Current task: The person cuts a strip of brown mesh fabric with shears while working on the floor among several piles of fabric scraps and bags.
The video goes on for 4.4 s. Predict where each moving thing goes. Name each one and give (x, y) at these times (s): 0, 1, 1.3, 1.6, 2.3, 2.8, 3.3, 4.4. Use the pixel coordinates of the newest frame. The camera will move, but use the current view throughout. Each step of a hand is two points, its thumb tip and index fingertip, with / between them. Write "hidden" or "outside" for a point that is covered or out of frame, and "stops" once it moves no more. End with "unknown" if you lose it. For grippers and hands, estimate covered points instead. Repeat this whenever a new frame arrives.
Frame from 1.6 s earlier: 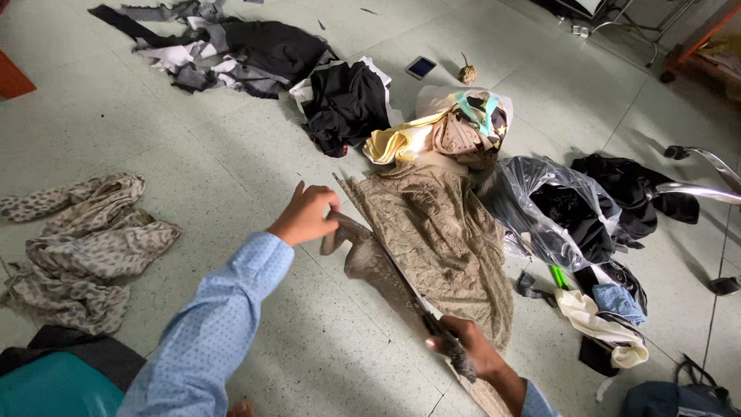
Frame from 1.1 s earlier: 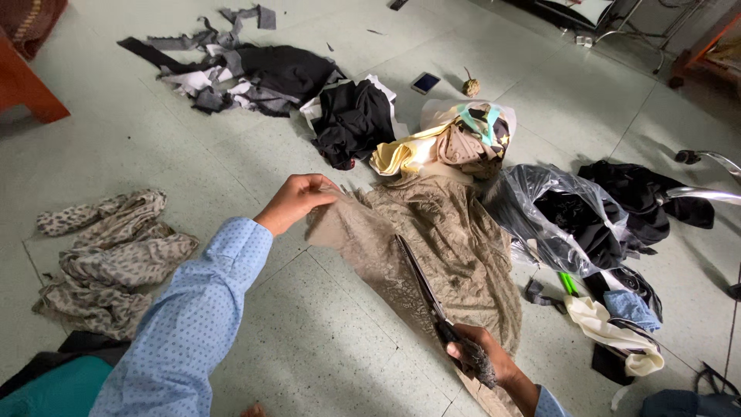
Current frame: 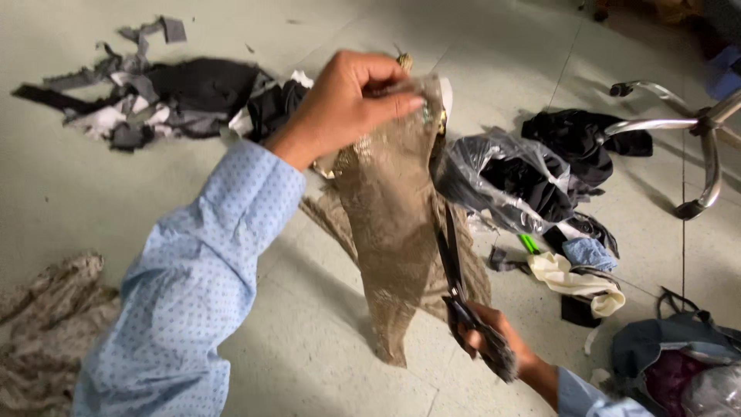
black shears: (457, 303) (469, 318) (484, 325) (500, 329) (511, 329) (519, 328) (517, 327) (516, 318)
wide brown mesh strip: (388, 220) (476, 191) (507, 228) (522, 233) (527, 267) (540, 285) (529, 284) (521, 283)
left hand: (418, 102)/(397, 114) (506, 98)/(506, 99) (536, 113)/(536, 109) (552, 122)/(561, 115) (568, 176)/(572, 172) (583, 206)/(585, 205) (568, 208)/(558, 212) (555, 211)/(561, 213)
right hand: (467, 340)/(455, 330) (498, 366)/(456, 342) (523, 379)/(477, 350) (531, 383)/(496, 366) (552, 390)/(510, 368) (583, 405)/(506, 360) (576, 397)/(506, 361) (574, 388)/(506, 353)

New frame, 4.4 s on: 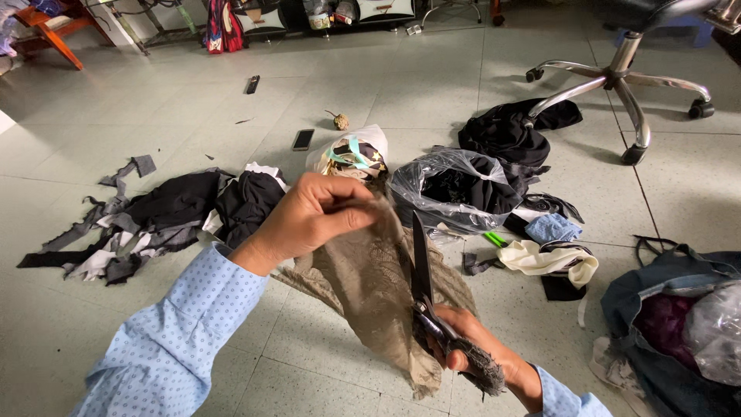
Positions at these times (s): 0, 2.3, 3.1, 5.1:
black shears: (426, 313) (586, 402) hidden hidden
wide brown mesh strip: (373, 284) (304, 272) (286, 231) (295, 368)
left hand: (378, 220)/(386, 219) (309, 182)/(307, 201) (231, 98)/(230, 111) unknown
right hand: (457, 357)/(434, 348) outside/(618, 401) (404, 346)/(403, 346) (463, 344)/(449, 329)

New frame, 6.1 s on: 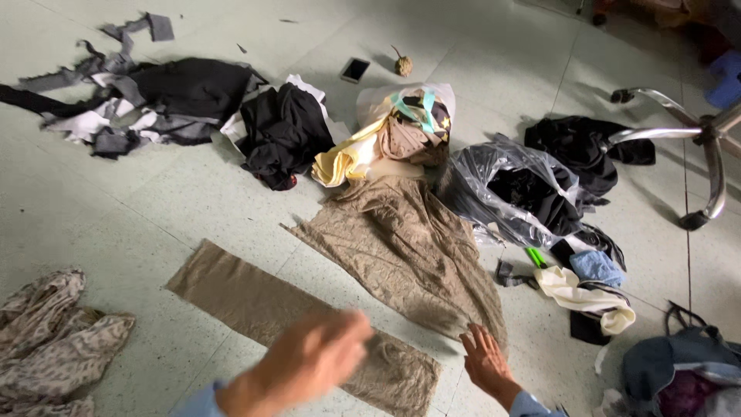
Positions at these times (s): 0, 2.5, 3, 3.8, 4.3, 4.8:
leopard print garment: (56, 342) (86, 400) (134, 397) outside (142, 348) (142, 348)
left hand: (348, 333)/(356, 308) outside (174, 370)/(159, 365) outside (292, 305)/(299, 301) (317, 243)/(295, 245)

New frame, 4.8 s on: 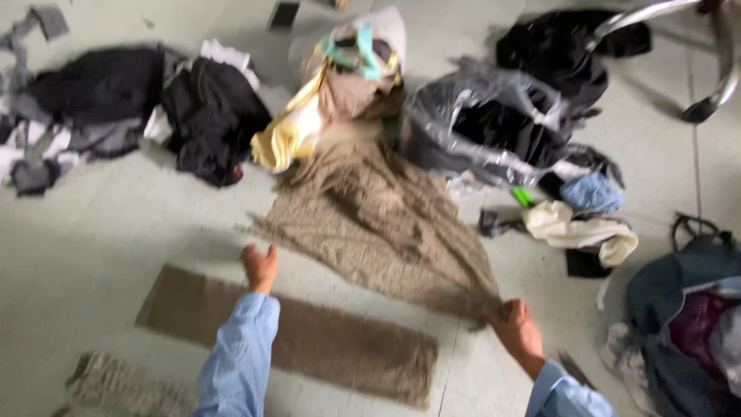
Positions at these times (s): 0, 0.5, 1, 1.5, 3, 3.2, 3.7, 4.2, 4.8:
wide brown mesh strip: (295, 336) (295, 336) (298, 330) (309, 338) (309, 351) (352, 367) (574, 416) stops
large brown mesh fabric: (376, 226) (373, 222) (369, 231) (369, 231) (369, 231) (369, 231) (369, 231) (365, 230) (357, 240)
left hand: (276, 235)/(254, 242) (266, 242)/(264, 249) (205, 291)/(191, 294) (213, 293)/(204, 302) (239, 314)/(236, 315) (287, 342)/(282, 335) (331, 279)/(325, 281) (270, 241)/(246, 253) (237, 275)/(236, 277)
right hand: (485, 313)/(507, 311) (486, 307)/(499, 304) (423, 363)/(448, 340) (447, 360)/(451, 357) (408, 354)/(410, 353) (444, 360)/(451, 362) (656, 365)/(658, 365) (476, 308)/(496, 307) (494, 305)/(498, 307)

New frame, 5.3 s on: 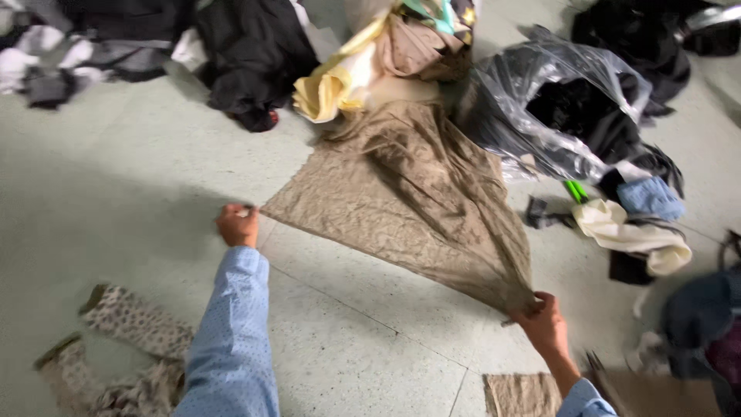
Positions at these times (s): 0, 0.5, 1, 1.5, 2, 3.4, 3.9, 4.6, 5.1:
large brown mesh fabric: (408, 203) (398, 195) (398, 195) (398, 195) (398, 195) (468, 92) (360, 256) (373, 297) (382, 266)
thin brown fabric sliver: hidden (226, 221) (352, 264) (485, 280) (623, 296) stops
left hand: (254, 204)/(243, 203) (194, 217)/(191, 224) (368, 303)/(362, 306) (376, 281)/(375, 251) (329, 272)/(328, 245) outside (19, 241)/(15, 237) (165, 292)/(169, 285) (264, 229)/(255, 224)
right hand: (510, 310)/(535, 296) (514, 321)/(535, 301) (422, 315)/(424, 268) outside outside outside (698, 320)/(695, 310) outside (499, 344)/(498, 351)

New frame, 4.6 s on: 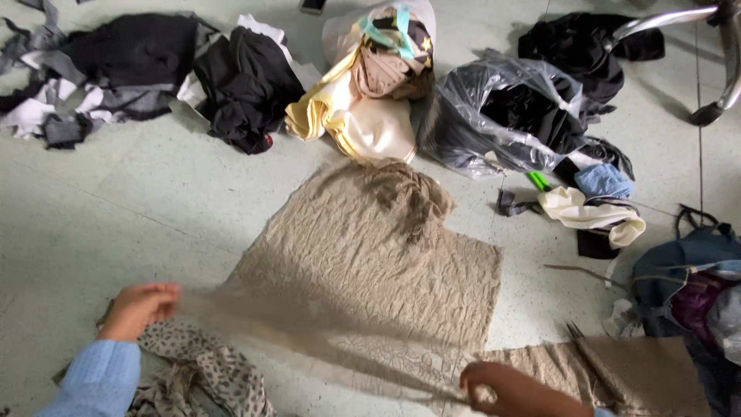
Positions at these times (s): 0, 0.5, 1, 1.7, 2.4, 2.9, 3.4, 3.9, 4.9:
large brown mesh fabric: (365, 284) (373, 262) (377, 257) (381, 221) (385, 234) (388, 238) (387, 255) (374, 274) (379, 262)
left hand: (174, 296)/(178, 290) (263, 236)/(255, 234) (302, 245)/(304, 236) (287, 248)/(296, 231) (276, 259)/(279, 250) (293, 252)/(295, 251) (252, 304)/(259, 303) (226, 334)/(223, 338) (262, 285)/(263, 289)
right hand: (469, 406)/(472, 405) (488, 329)/(489, 336) (474, 293)/(476, 289) (489, 262)/(480, 252) (499, 311)/(493, 304) (502, 315)/(500, 306) (504, 369)/(499, 367) (497, 410)/(491, 409) (511, 361)/(502, 351)

